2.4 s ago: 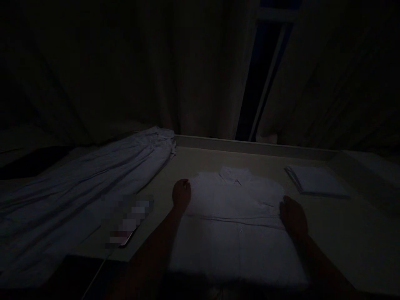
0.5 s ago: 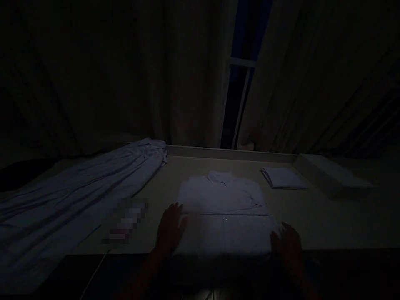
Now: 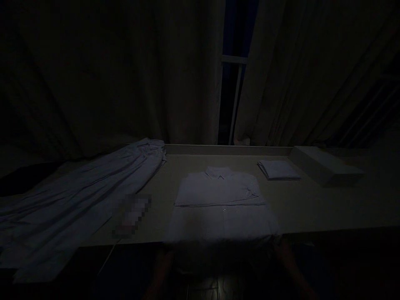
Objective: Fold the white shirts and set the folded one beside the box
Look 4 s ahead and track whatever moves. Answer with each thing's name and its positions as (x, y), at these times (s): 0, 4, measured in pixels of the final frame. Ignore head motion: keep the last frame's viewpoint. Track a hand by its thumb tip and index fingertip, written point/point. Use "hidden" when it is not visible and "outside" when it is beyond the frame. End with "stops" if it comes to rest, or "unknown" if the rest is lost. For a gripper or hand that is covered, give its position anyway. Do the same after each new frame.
left hand: (176, 249)/(175, 247) (165, 248)/(169, 238)

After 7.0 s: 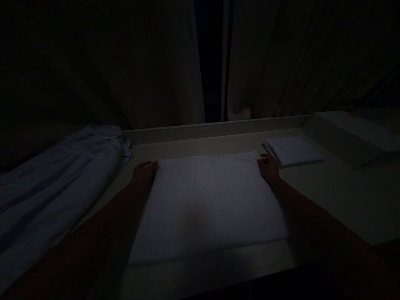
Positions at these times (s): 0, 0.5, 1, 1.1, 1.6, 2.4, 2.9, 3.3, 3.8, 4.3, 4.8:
white collared shirt: (211, 205) (203, 217) stops
left hand: (158, 164)/(154, 163) (144, 242)/(139, 238) (133, 256)/(141, 259) (133, 255)/(140, 259) (135, 254)/(144, 256) (135, 254)/(142, 257) (143, 254)/(143, 260) (146, 253)/(142, 258) (148, 251)/(142, 260) (147, 254)/(143, 261) (122, 262)/(120, 266)
right hand: (260, 160)/(261, 155) (213, 184)/(211, 174) (142, 252)/(144, 230) (143, 238)/(146, 219) (152, 188)/(156, 177) (143, 207)/(140, 194) (150, 295)/(144, 272) (175, 293)/(180, 258) (261, 261)/(264, 235) (279, 248)/(284, 228) (275, 262)/(273, 242)

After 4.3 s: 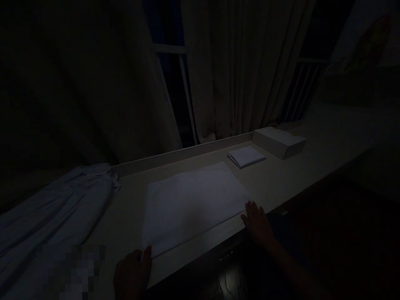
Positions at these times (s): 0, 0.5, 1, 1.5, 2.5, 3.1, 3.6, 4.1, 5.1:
left hand: (151, 250)/(147, 261) (130, 262)/(127, 271) (156, 241)/(149, 229) (225, 236)/(227, 217) (255, 236)/(250, 210) (251, 232)/(246, 208) (250, 232)/(245, 211) (253, 234)/(247, 211) (247, 231)/(244, 212)
right hand: (242, 217)/(245, 205) (241, 226)/(240, 216) (240, 224)/(239, 216) (239, 223)/(236, 212) (215, 188)/(222, 180) (217, 167)/(220, 167) unknown

